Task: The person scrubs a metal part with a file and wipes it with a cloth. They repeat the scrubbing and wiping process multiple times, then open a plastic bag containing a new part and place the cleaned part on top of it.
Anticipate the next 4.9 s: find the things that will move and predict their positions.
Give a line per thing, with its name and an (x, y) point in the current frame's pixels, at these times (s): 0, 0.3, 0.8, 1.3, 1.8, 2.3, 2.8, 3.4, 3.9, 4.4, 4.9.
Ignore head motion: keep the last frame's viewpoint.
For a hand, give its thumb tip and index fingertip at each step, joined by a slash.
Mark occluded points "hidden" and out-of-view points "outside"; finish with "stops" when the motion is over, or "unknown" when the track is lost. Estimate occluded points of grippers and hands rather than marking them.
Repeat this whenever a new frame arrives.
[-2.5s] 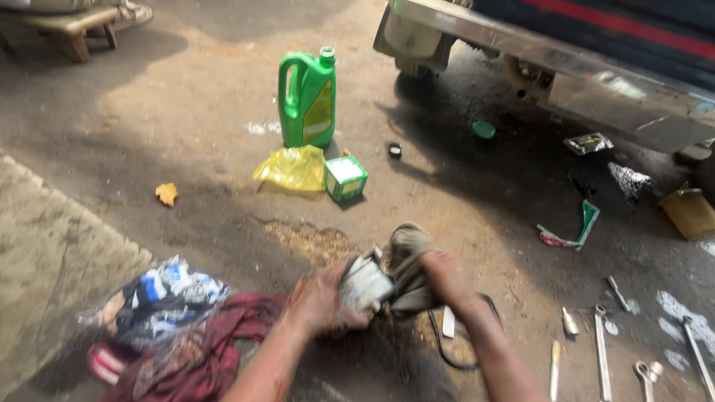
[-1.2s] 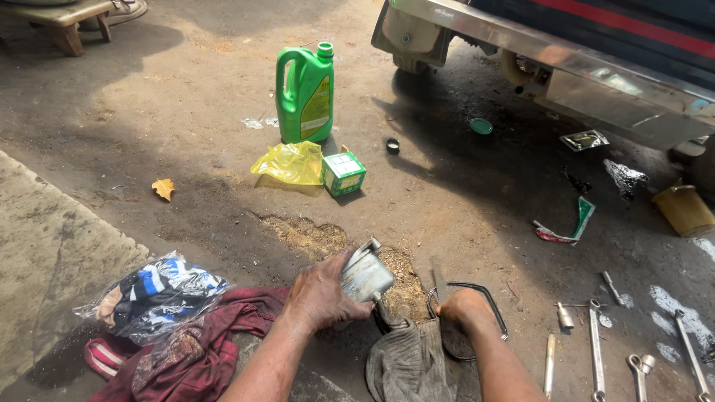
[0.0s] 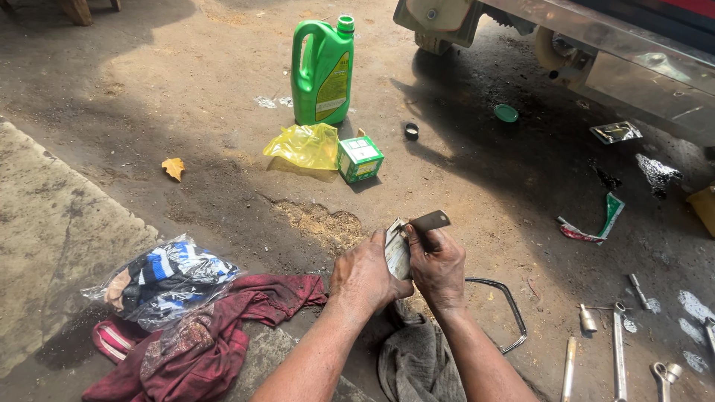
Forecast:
flat metal file blade: (425, 224) (417, 221) (426, 214) (418, 211) (429, 215) (422, 205) (417, 210) (406, 232) (410, 230) (416, 226) (422, 222)

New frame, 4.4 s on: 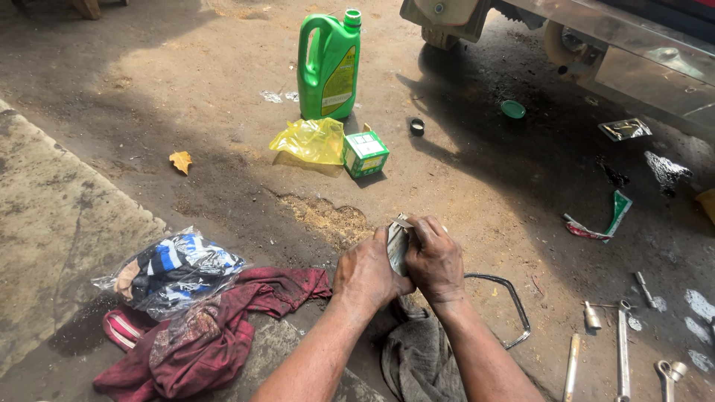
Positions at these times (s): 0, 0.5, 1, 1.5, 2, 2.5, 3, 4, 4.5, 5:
grey metal engine cover: (397, 247) (399, 249) (396, 247) (403, 258) (398, 244) (392, 266) (392, 266) (379, 258) (386, 256) (387, 266)
flat metal file blade: (419, 220) (424, 216) (399, 224) (453, 197) (476, 207) (440, 201) (474, 279) (474, 279) (474, 279) (469, 275)
grey ribbed cloth: (420, 356) (420, 356) (420, 356) (420, 356) (420, 356) (420, 356) (430, 362) (407, 314) (401, 292) (406, 368)
left hand: (407, 286)/(384, 239) (410, 287)/(381, 241) (409, 286)/(382, 239) (403, 305)/(382, 229) (398, 290)/(377, 242) (416, 301)/(388, 242) (389, 277)/(369, 247) (385, 273)/(377, 253) stops
right hand: (414, 231)/(406, 216) (415, 226)/(413, 225) (412, 237)/(405, 220) (423, 219)/(413, 219) (449, 228)/(442, 229) (439, 234)/(435, 236) (417, 346)/(447, 341) (410, 263)/(415, 241) (385, 329)/(392, 278) (458, 270)/(466, 276)

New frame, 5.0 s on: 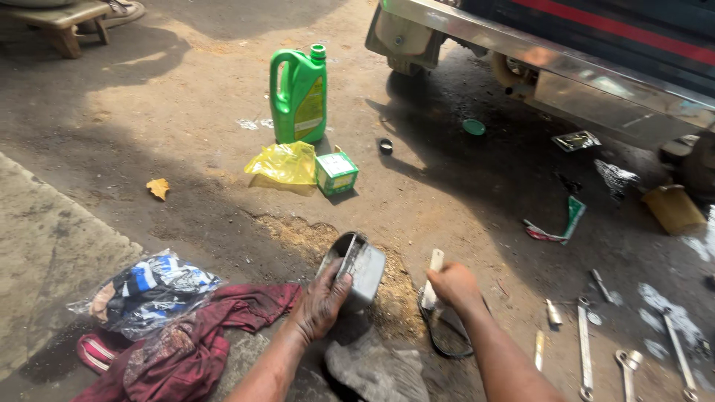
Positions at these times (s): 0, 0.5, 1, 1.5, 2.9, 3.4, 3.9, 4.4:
grey metal engine cover: (354, 271) (351, 270) (348, 267) (348, 266) (346, 267) (351, 268) (353, 270) (341, 264)
flat metal file blade: (432, 278) (418, 227) (376, 215) (382, 214) (368, 217) (386, 222) (379, 283) (379, 283)
grey ribbed cloth: (377, 369) (377, 369) (377, 369) (377, 369) (377, 369) (377, 369) (382, 364) (359, 275)
right hand: (423, 275)/(432, 280) (399, 241)/(398, 245) (365, 231)/(371, 231) (369, 236)/(372, 233) (363, 246)/(367, 242) (384, 240)/(392, 240) (386, 357)/(387, 349) (369, 317)/(374, 249)

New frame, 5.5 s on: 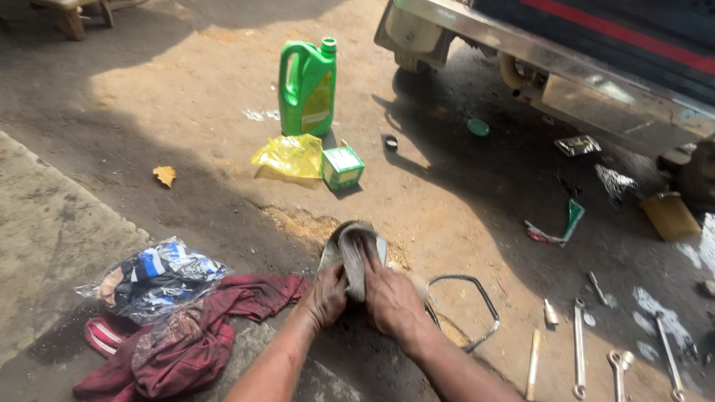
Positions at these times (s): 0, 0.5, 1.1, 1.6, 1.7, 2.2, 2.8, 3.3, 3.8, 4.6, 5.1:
grey ribbed cloth: (357, 266) (417, 288) (362, 283) (367, 275) (371, 281) (372, 269) (375, 284) (374, 311) (352, 323) (361, 281) (373, 291)
left hand: (350, 269)/(359, 268) (352, 263)/(336, 249) (355, 264)/(359, 254) (356, 260)/(355, 246) (356, 263)/(355, 247) (356, 261)/(343, 245) (353, 262)/(359, 251) (356, 259)/(353, 250) (353, 260)/(355, 257) (342, 248)/(352, 251) (344, 256)/(353, 252)
right hand: (381, 292)/(365, 241) (440, 269)/(436, 275) (354, 288)/(341, 224) (347, 345)/(372, 262) (354, 306)/(370, 242) (357, 346)/(366, 307) (362, 281)/(355, 260) (346, 340)/(348, 305) (352, 339)/(355, 336) (352, 295)/(361, 277) (355, 286)/(371, 253)

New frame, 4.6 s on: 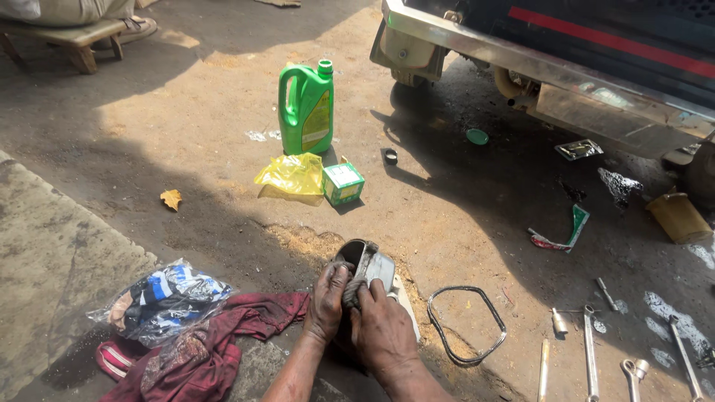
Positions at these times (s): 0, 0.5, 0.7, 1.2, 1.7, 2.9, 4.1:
grey metal engine cover: (364, 271) (363, 267) (364, 266) (360, 265) (344, 265) (376, 275) (373, 269)
grey ribbed cloth: (356, 301) (369, 312) (364, 301) (366, 320) (361, 313) (369, 291) (380, 329)
left hand: (342, 266)/(352, 268) (344, 274)/(354, 270) (344, 272)/(357, 284) (335, 275)/(353, 283) (329, 255)/(360, 258) (346, 265)/(354, 275) (352, 276)/(351, 300)
right hand: (353, 314)/(362, 295) (354, 305)/(370, 271) (348, 304)/(364, 290) (344, 282)/(360, 284) (346, 289)/(350, 282) (362, 296)/(365, 263) (373, 284)/(375, 288)

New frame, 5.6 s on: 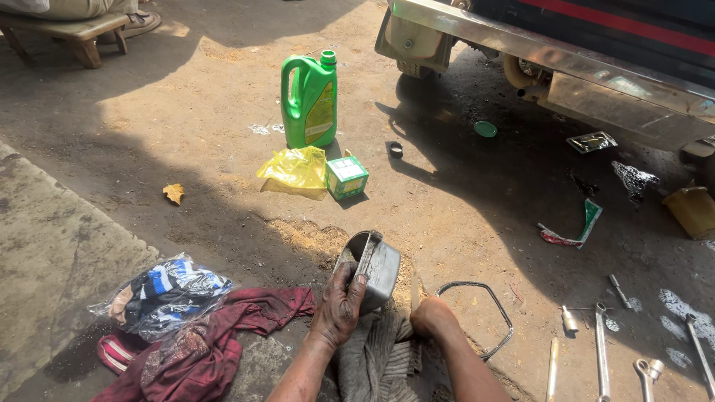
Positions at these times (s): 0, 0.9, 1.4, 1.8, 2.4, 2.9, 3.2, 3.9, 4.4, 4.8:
flat metal file blade: (417, 297) (410, 305) (419, 295) (436, 275) (410, 249) (395, 247) (397, 243) (392, 236) (397, 228) (388, 237)
left hand: (362, 277)/(360, 269) (362, 277)/(355, 253) stops
right hand: (417, 313)/(423, 313) (392, 327)/(394, 326) (408, 317)/(415, 312) (427, 280)/(428, 292) (387, 267)/(388, 258) (380, 271)/(381, 261) (380, 265)/(381, 257) (375, 267)/(374, 257) (380, 256)/(383, 252) (374, 263)/(374, 252)

